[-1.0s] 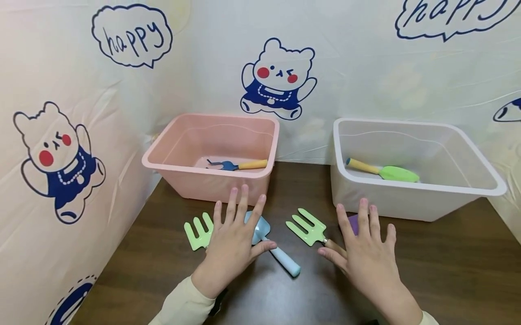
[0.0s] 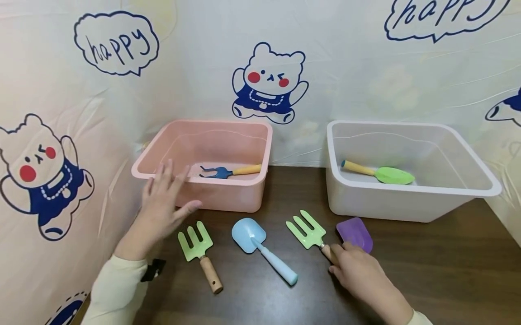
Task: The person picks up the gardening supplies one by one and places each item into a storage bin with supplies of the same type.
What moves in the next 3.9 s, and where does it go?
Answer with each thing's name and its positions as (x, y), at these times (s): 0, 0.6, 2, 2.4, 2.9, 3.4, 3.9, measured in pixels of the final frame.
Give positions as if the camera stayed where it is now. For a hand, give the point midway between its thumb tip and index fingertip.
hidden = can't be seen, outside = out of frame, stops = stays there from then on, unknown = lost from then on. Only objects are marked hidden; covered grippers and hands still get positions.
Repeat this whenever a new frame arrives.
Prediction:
green hand fork with wooden handle: (321, 243) (320, 244) (317, 231) (322, 217) (324, 199) (318, 190) (303, 184)
left hand: (188, 183) (144, 160) stops
right hand: (325, 265) (329, 264) (336, 253) (341, 233) (347, 218) (341, 207) (325, 199)

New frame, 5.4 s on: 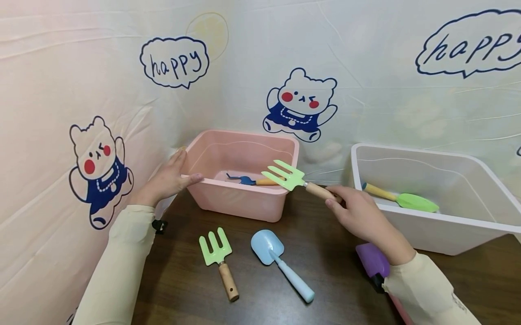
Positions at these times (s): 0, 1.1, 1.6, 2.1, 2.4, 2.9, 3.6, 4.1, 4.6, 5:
green hand fork with wooden handle: (304, 183) (294, 179) (293, 176) (284, 171) (278, 164) (268, 155) (253, 150) (248, 152) stops
right hand: (318, 197) (303, 188) (306, 182) (298, 175) (293, 168) (282, 158) (265, 152) (259, 155) stops

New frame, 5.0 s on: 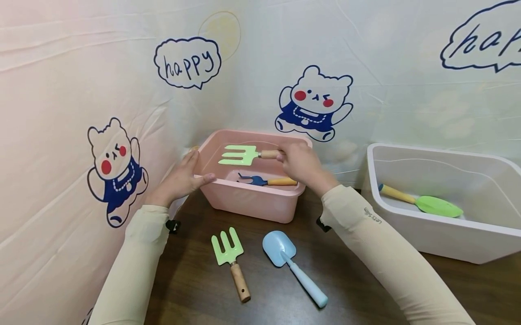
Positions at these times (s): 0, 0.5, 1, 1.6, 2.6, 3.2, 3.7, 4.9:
right hand: (268, 157) (268, 147) (255, 178) (231, 242) (234, 283) (242, 290) (244, 285) (250, 267)

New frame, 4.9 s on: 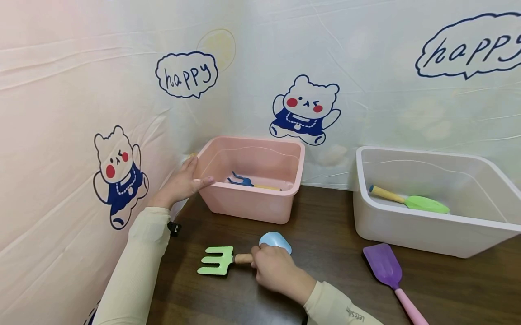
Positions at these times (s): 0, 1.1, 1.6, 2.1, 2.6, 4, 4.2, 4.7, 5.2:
green hand fork with wooden handle: (233, 259) (238, 246) (238, 239) (239, 231) (242, 223) (250, 194) (251, 191) (254, 181) (256, 175)
right hand: (248, 264) (253, 249) (255, 242) (255, 234) (258, 226) (266, 199) (267, 196) (270, 186) (272, 179)

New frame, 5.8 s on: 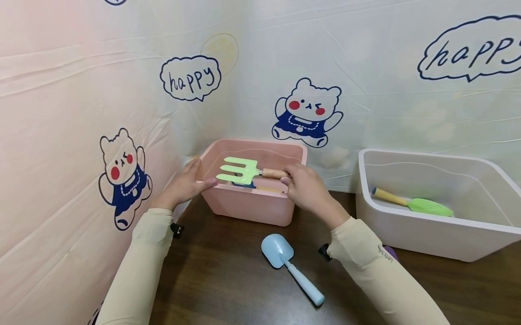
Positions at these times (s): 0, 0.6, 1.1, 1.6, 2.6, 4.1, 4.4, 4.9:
right hand: (274, 177) (272, 173) (271, 173) (268, 170) (267, 169) (259, 162) (264, 164) (279, 170)

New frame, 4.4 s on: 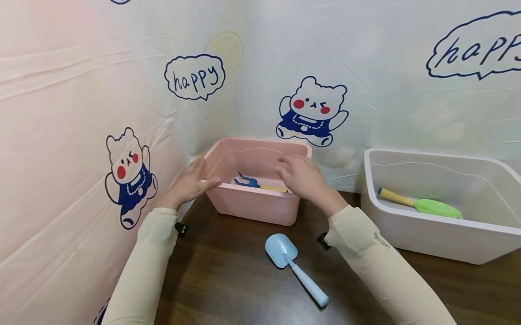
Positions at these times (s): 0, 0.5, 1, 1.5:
right hand: (268, 163) (283, 170) (296, 179) (327, 183)

